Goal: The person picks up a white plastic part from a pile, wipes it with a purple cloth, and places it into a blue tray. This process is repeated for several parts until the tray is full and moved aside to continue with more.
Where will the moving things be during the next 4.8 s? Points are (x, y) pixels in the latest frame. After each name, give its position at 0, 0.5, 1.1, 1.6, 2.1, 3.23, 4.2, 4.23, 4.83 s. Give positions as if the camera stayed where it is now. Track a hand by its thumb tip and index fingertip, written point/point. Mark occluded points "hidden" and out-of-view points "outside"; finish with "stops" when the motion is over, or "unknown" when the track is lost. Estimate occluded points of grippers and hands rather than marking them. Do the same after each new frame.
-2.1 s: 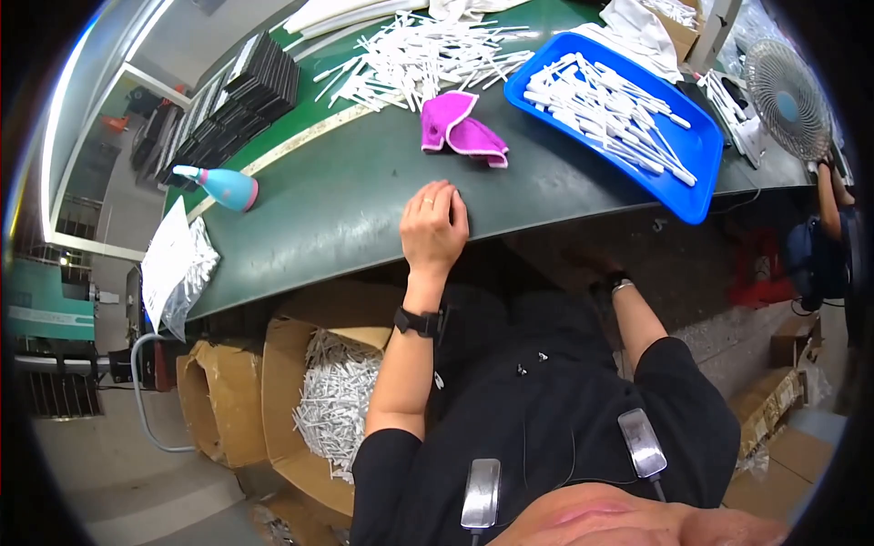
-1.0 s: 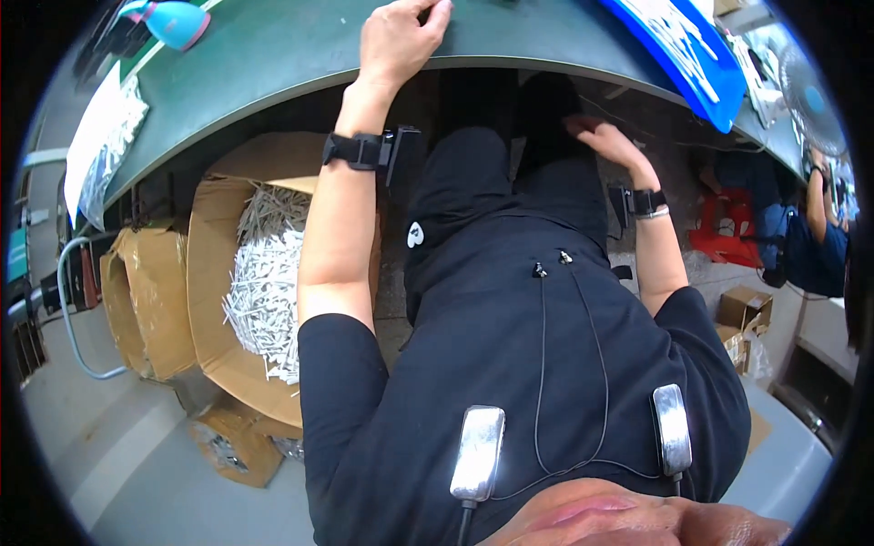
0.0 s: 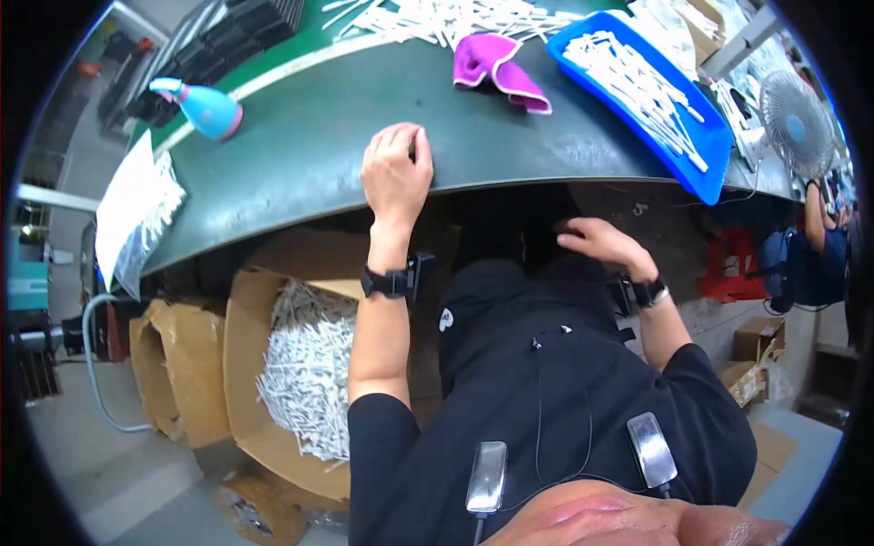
purple cloth: (497, 71) (497, 80) (488, 62) (511, 43) (468, 69) (512, 67) (521, 51) (520, 52) (514, 53)
white plastic stick part: hidden hidden hidden hidden hidden (442, 47) (405, 42) stops
left hand: (422, 131)/(417, 129) (488, 60)/(468, 55) (503, 36)/(494, 26) (383, 40)/(373, 47) (448, 41)/(440, 50) (454, 46)/(436, 52) (401, 53)/(408, 44) (400, 53)/(407, 43) (391, 53)/(392, 44)
right hand: (565, 238)/(559, 229) (529, 83)/(516, 72) (463, 40)/(456, 41) (481, 49)/(483, 45) (471, 58)/(468, 56) (510, 49)/(491, 40) (516, 36)/(496, 28) (515, 37)/(494, 29) (508, 31)/(487, 32)

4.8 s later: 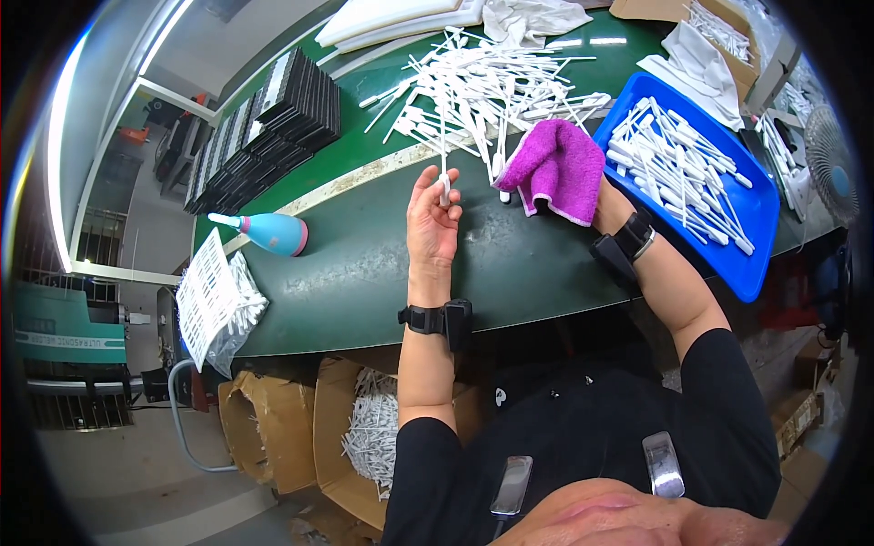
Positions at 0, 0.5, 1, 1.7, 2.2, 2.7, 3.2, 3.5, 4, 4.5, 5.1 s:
purple cloth: (556, 169) (571, 160) (638, 71) (585, 171) (569, 186) (566, 194) (549, 196) (577, 172) (554, 191) (535, 230) (548, 226)
white plastic stick part: (503, 167) (503, 167) (503, 167) (503, 153) (450, 163) (444, 157) (526, 163) (558, 217) (519, 203) (473, 189) (497, 193)
left hand: (437, 183)/(437, 166) (480, 183)/(483, 173) (470, 181)/(478, 178) (509, 184)/(489, 186) (446, 173)/(454, 176) (440, 171)/(449, 174) (517, 191)/(521, 197) (557, 224)/(553, 236) (545, 215)/(537, 231) (456, 165)/(473, 171) (450, 165)/(469, 175)
right hand: (547, 136)/(526, 142) (564, 116)/(546, 124) (659, 73)/(636, 56) (590, 144)/(568, 135) (562, 159)/(540, 158) (572, 168)/(546, 171) (538, 180)/(518, 180) (577, 158)/(556, 157) (555, 163)/(539, 161) (522, 228)/(502, 213) (548, 204)/(522, 199)

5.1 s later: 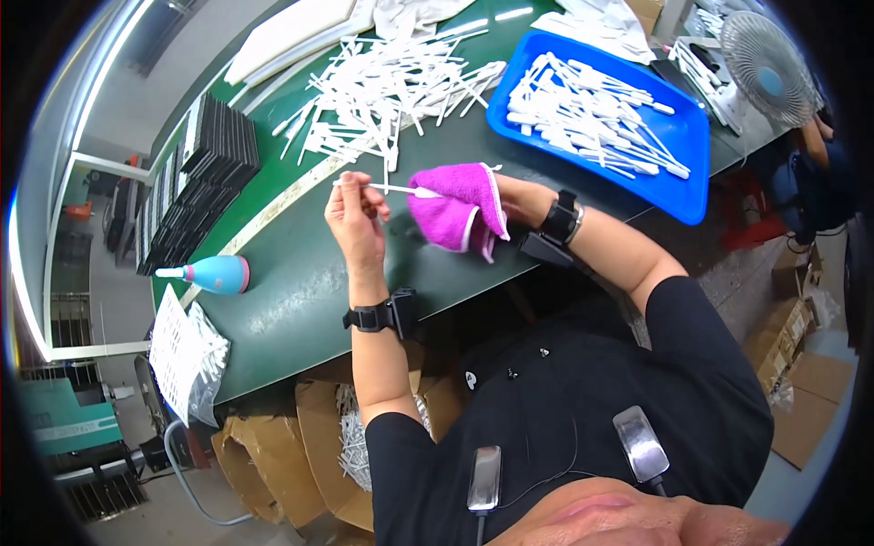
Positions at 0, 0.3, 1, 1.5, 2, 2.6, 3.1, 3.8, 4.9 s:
purple cloth: (457, 206) (564, 242) (701, 232) (536, 216) (481, 200) (527, 91) (521, 120) (503, 124) (523, 119)
blue plastic tray: (601, 121) (601, 121) (592, 128) (360, 253) (314, 295) (308, 261) stops
white plastic stick part: (393, 188) (469, 120) hidden hidden hidden hidden hidden hidden hidden
white plastic stick part: hidden hidden hidden hidden (392, 144) (409, 150) (421, 155) (422, 175) (423, 137)
left hand: (346, 175)/(367, 179) (403, 83)/(427, 96) (489, 134)/(482, 137) (294, 369)/(296, 365) (310, 404)/(314, 401) (412, 174)/(412, 172) (410, 183)/(403, 190) (440, 203)/(424, 221) (426, 156)/(442, 165)
right hand: (450, 185)/(428, 188) (565, 220)/(536, 210) (669, 210)/(657, 204) (531, 219)/(517, 208) (484, 188)/(457, 179) (530, 65)/(505, 55) (512, 98)/(488, 92) (503, 96)/(479, 93) (511, 98)/(489, 96)

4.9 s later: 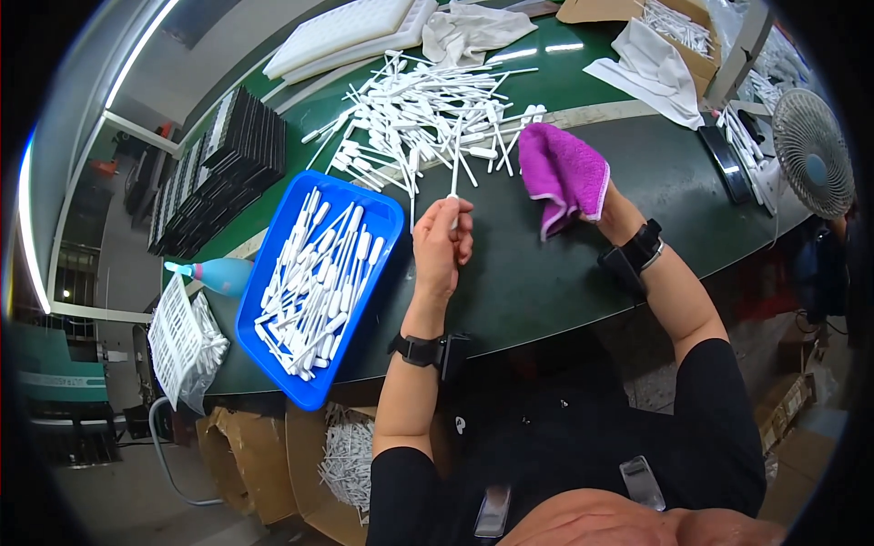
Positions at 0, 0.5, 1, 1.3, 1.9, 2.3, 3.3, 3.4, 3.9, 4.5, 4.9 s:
purple cloth: (561, 173) (560, 178) (534, 186) (509, 192) (503, 230) (523, 225) (597, 141) (594, 142) (591, 147) (590, 148) (555, 174)
white plastic stick part: (455, 180) (527, 226) (515, 213) (504, 219) (427, 209) (469, 214) hidden hidden hidden hidden hidden
white plastic stick part: hidden hidden hidden hidden hidden hidden (504, 121) (511, 145) (494, 168) (480, 169) (511, 178)
left hand: (454, 202)/(470, 213) (532, 237)/(521, 251) (518, 227)/(510, 249) (506, 220)/(507, 246) (404, 194)/(432, 200) (437, 208)/(460, 216) (483, 134)/(487, 129) (484, 141)/(488, 136) (482, 185)/(493, 183) (480, 189)/(485, 177) (505, 198)/(513, 191)
right hand: (553, 149)/(530, 141) (560, 161)/(543, 160) (525, 177)/(505, 171) (503, 197)/(488, 185) (495, 246)/(478, 233) (506, 219)/(486, 203) (591, 113)/(589, 121) (591, 113)/(588, 121) (586, 118)/(576, 118) (585, 118)/(570, 115) (550, 144)/(529, 147)

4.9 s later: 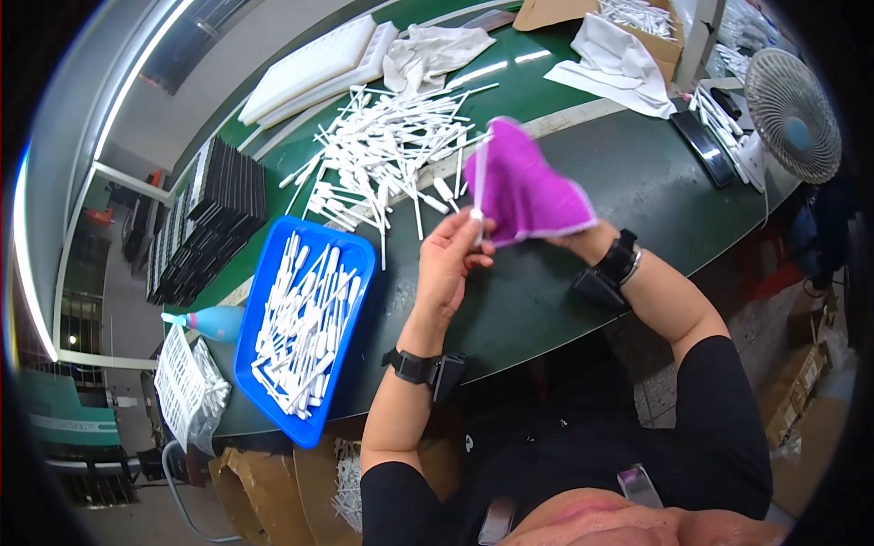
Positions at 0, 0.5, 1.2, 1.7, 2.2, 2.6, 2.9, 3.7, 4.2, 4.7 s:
purple cloth: (523, 188) (530, 187) (505, 245) (487, 251) (537, 168) (541, 169) (539, 167) (537, 172) (550, 189) (517, 214)
white plastic stick part: (479, 198) (512, 229) (427, 201) (409, 223) (301, 285) hidden hidden hidden hidden hidden
white plastic stick part: (445, 210) (445, 210) (445, 210) (445, 210) (445, 210) (458, 221) (468, 201) (427, 190) (533, 244) (471, 245)
left hand: (475, 220)/(485, 211) (515, 237)/(504, 248) (420, 202)/(439, 215) (398, 210)/(423, 216) (274, 255)/(272, 258) (443, 195)/(449, 191) (446, 202)/(447, 192) (430, 209)/(445, 205) (526, 238)/(536, 255) (455, 210)/(471, 224)
right hand: (514, 158)/(493, 164) (522, 170)/(506, 159) (501, 246)/(470, 249) (480, 259)/(456, 237) (531, 153)/(502, 139) (530, 141)/(507, 139) (528, 139)/(508, 143) (526, 138)/(505, 137) (534, 151)/(524, 161) (499, 206)/(475, 190)

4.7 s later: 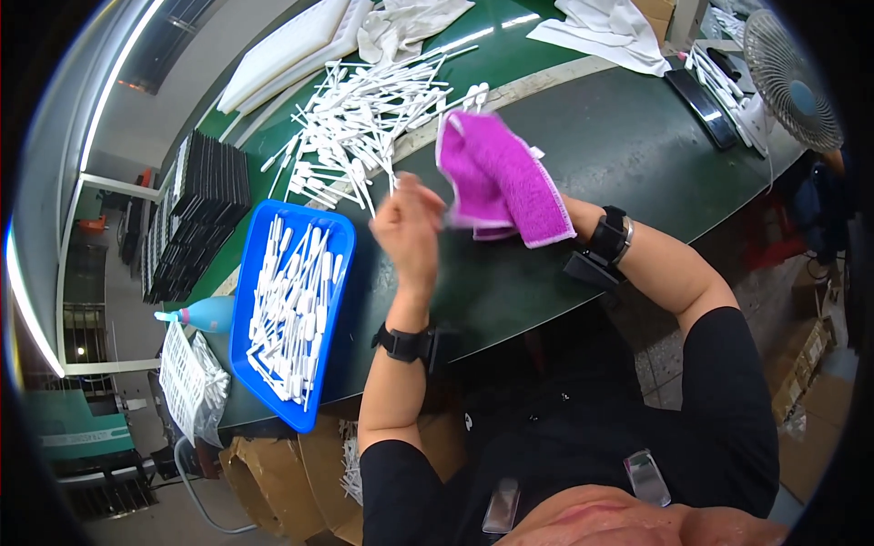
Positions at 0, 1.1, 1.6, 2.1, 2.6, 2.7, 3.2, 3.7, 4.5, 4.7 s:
purple cloth: (500, 180) (494, 199) (506, 169) (510, 161) (536, 124) (548, 112) (530, 131) (508, 151) (576, 98) (574, 103)
white plastic stick part: (440, 216) (263, 285) hidden hidden hidden hidden hidden hidden hidden hidden
white plastic stick part: (388, 184) (388, 184) (384, 172) (399, 174) (407, 153) (402, 153) (396, 156) (461, 166) hidden hidden
white plastic stick part: hidden hidden hidden hidden (455, 129) (455, 129) (455, 129) (455, 129) (487, 126) (486, 132)
left hand: (431, 180)/(450, 193) (242, 260)/(254, 266) (412, 179)/(397, 192) (394, 201)/(378, 188) (399, 183)/(409, 177) (397, 183)/(406, 177) (391, 187)/(402, 181) (429, 191)/(439, 187) (469, 128)/(468, 125) (464, 128)/(464, 123)
right hand: (480, 173)/(455, 157) (470, 185)/(446, 164) (485, 160)/(462, 129) (489, 146)/(468, 120) (513, 120)/(509, 80) (523, 114)/(528, 70) (499, 132)/(506, 79) (501, 111)/(484, 113) (562, 66)/(540, 59) (551, 83)/(551, 60)

